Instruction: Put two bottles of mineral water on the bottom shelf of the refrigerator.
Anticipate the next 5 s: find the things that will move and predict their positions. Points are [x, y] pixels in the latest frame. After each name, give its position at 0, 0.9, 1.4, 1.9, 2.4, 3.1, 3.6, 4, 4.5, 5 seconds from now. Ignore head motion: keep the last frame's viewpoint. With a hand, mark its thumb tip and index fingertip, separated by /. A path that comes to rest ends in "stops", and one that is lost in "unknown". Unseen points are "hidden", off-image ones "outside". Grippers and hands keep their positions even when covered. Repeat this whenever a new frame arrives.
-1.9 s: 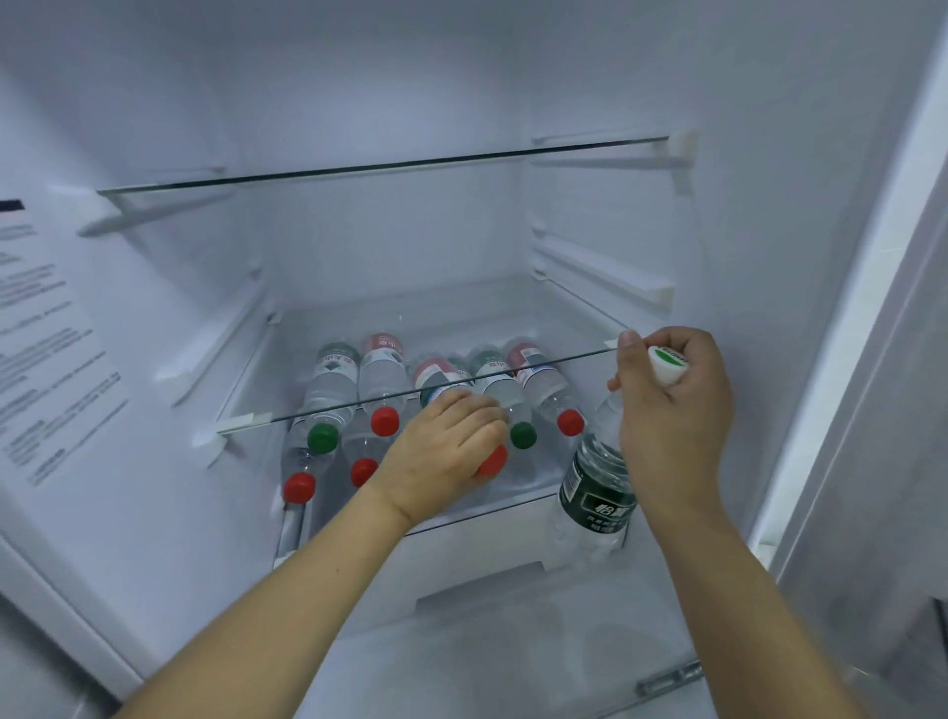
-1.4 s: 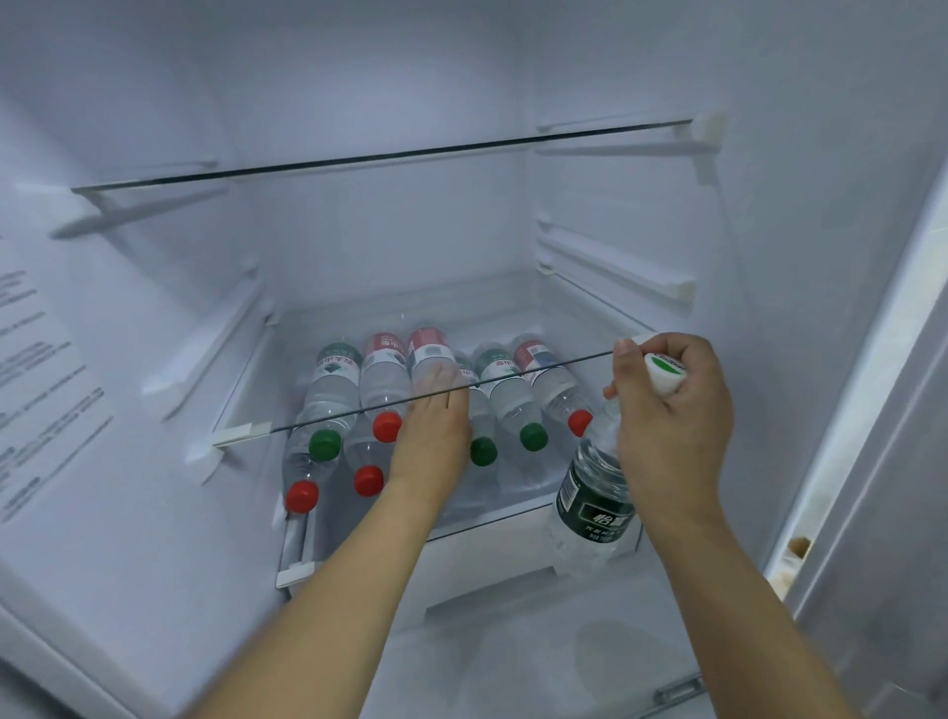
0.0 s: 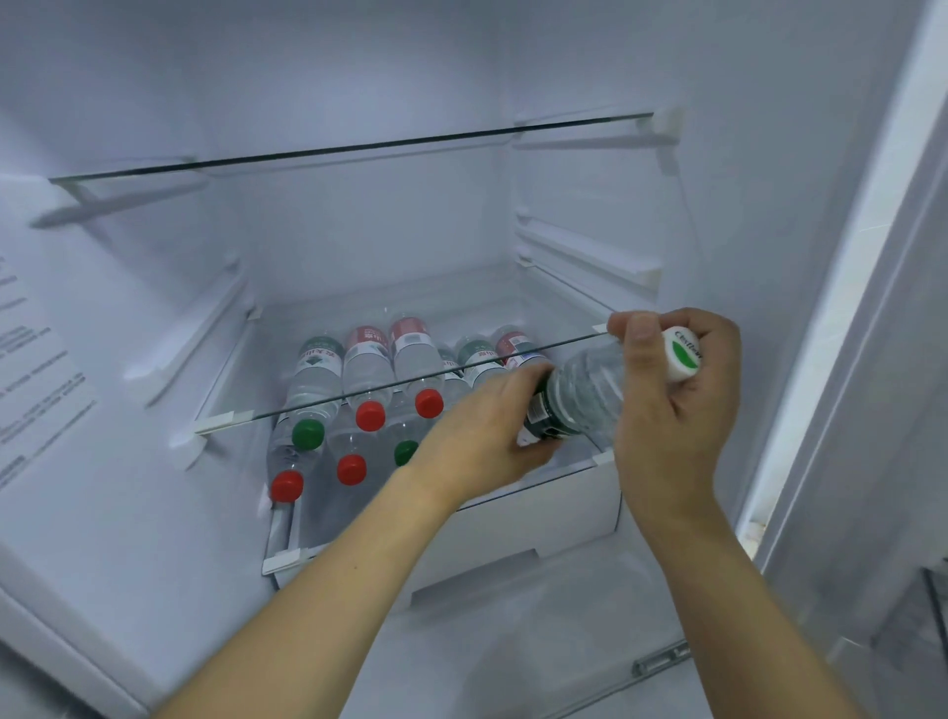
water bottle with white cap and dark green label: [581, 394] [488, 399] [475, 378] [466, 357] [463, 352] [471, 355] [471, 355] [471, 355] [471, 355] hidden
left hand: [559, 439]/[558, 371] [445, 410]/[468, 358] [446, 410]/[454, 361] [445, 415]/[453, 350] [444, 430]/[455, 360] [469, 404]/[450, 357] [407, 484]/[359, 433] [270, 599]/[209, 535] outside unknown
right hand: [651, 315]/[652, 322] [504, 455]/[503, 398] [487, 434]/[495, 389] [496, 391]/[497, 368] [493, 390]/[492, 371] [508, 418]/[518, 383] [468, 480]/[472, 413] [383, 558]/[378, 465] outside/[239, 632] unknown

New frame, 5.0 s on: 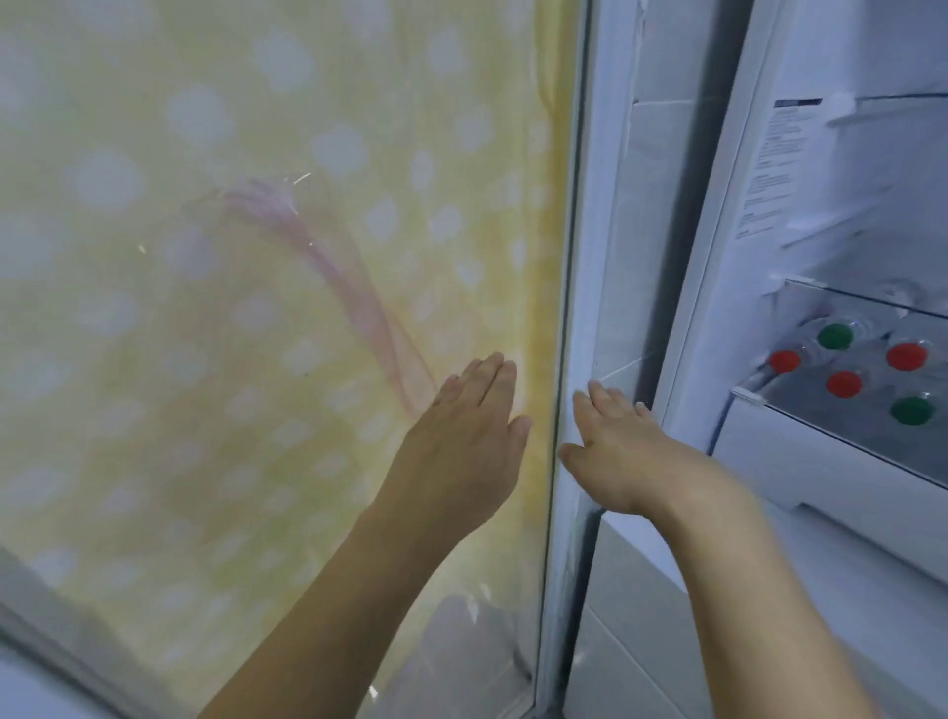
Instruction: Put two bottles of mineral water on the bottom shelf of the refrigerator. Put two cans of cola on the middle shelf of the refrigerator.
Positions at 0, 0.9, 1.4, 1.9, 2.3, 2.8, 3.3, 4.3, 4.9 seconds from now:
left hand: [528, 413]/[505, 366] [36, 608]/outside unknown
right hand: [563, 435]/[576, 381] [153, 596]/[167, 496] outside unknown

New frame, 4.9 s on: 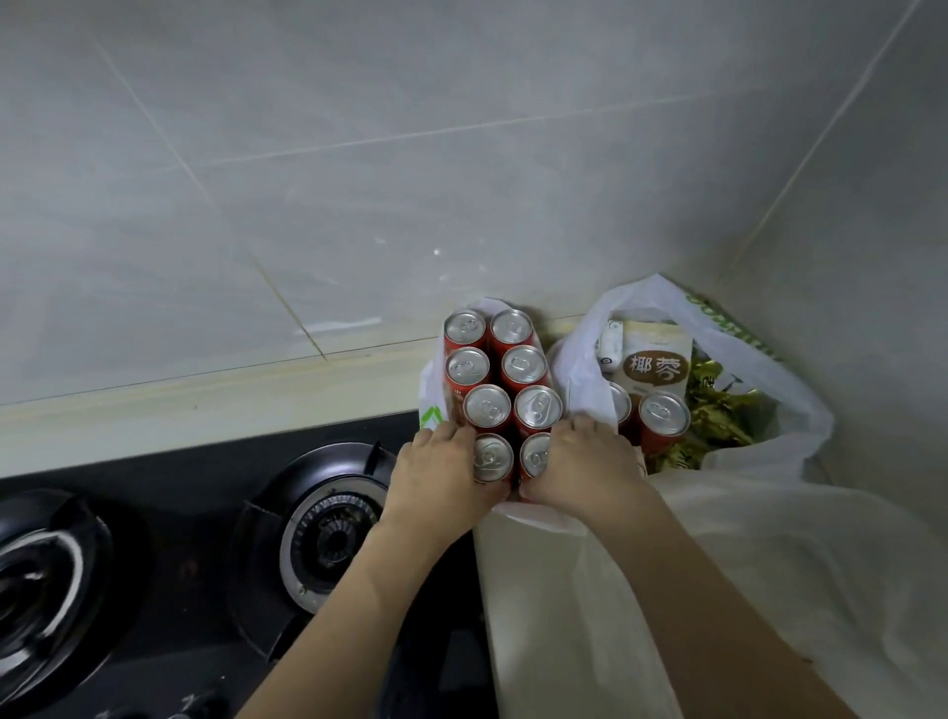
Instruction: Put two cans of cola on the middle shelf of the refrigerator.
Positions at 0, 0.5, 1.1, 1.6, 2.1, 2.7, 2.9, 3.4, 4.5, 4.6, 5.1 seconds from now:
red cola can: [492, 467] [484, 468] [420, 451] [232, 595] [184, 691] hidden hidden hidden hidden hidden hidden
red cola can: [539, 465] [545, 469] [625, 427] [750, 541] [803, 634] hidden hidden hidden hidden hidden hidden
left hand: [511, 476]/[474, 449] [506, 486]/[482, 449] [472, 409]/[396, 323] [270, 314]/[83, 213] unknown
right hand: [519, 478]/[558, 426] [532, 480]/[558, 439] [586, 348]/[646, 322] [760, 200]/[816, 166] unknown

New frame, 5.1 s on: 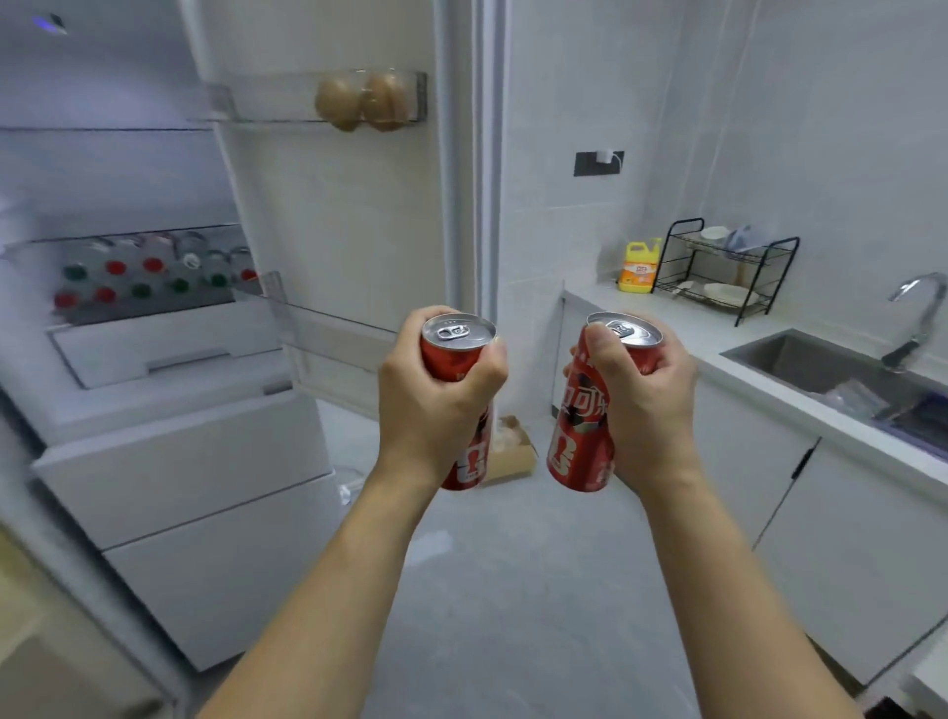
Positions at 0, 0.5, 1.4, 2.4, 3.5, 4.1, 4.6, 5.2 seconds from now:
red cola can: [461, 403] [151, 415] [20, 359] outside [34, 197] [55, 190] [70, 179] [74, 183]
red cola can: [601, 403] [280, 379] [141, 315] [34, 258] [88, 181] [106, 180] stops
left hand: [504, 343]/[474, 328] [186, 345]/[167, 335] [47, 300]/[9, 296] outside [43, 160]/[22, 157] [60, 151]/[40, 153] [75, 147]/[51, 145] [74, 167]/[57, 156]
right hand: [586, 327]/[594, 326] [276, 313]/[298, 304] [110, 271]/[136, 266] [26, 229]/[42, 222] [72, 145]/[88, 152] [83, 146]/[105, 152] [87, 146]/[106, 146] [107, 170]/[123, 163]

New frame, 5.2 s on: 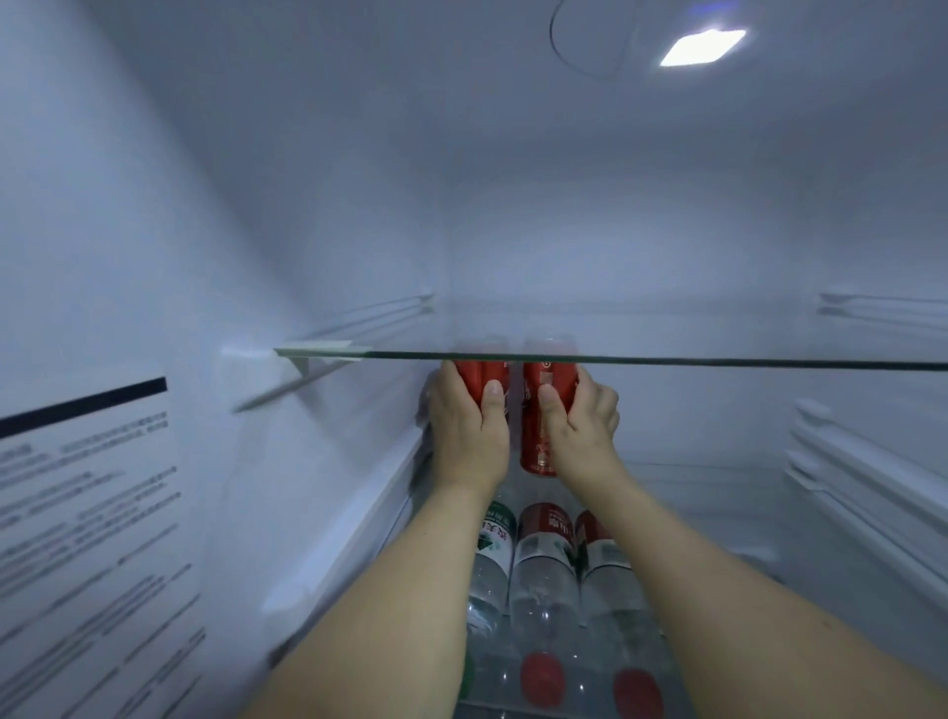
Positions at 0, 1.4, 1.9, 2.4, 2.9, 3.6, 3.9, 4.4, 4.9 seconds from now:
left hand: [494, 380]/[471, 353] [492, 384]/[446, 357] [504, 428]/[447, 383] [499, 628]/[448, 490] outside/[329, 704] unknown
right hand: [543, 384]/[564, 364] [543, 408]/[561, 382] [570, 450]/[598, 402] [645, 632]/[651, 513] outside outside unknown

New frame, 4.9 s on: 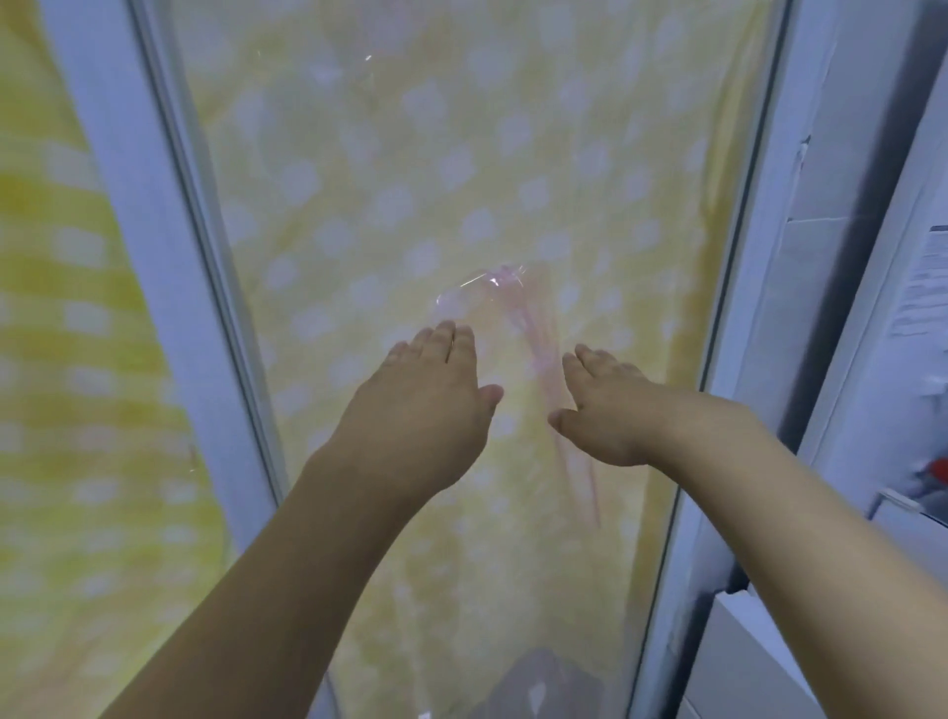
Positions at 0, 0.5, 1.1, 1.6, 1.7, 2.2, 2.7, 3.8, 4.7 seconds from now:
left hand: [493, 376]/[462, 312] [246, 425]/[204, 361] outside unknown
right hand: [549, 403]/[567, 347] [321, 427]/[340, 353] outside outside unknown

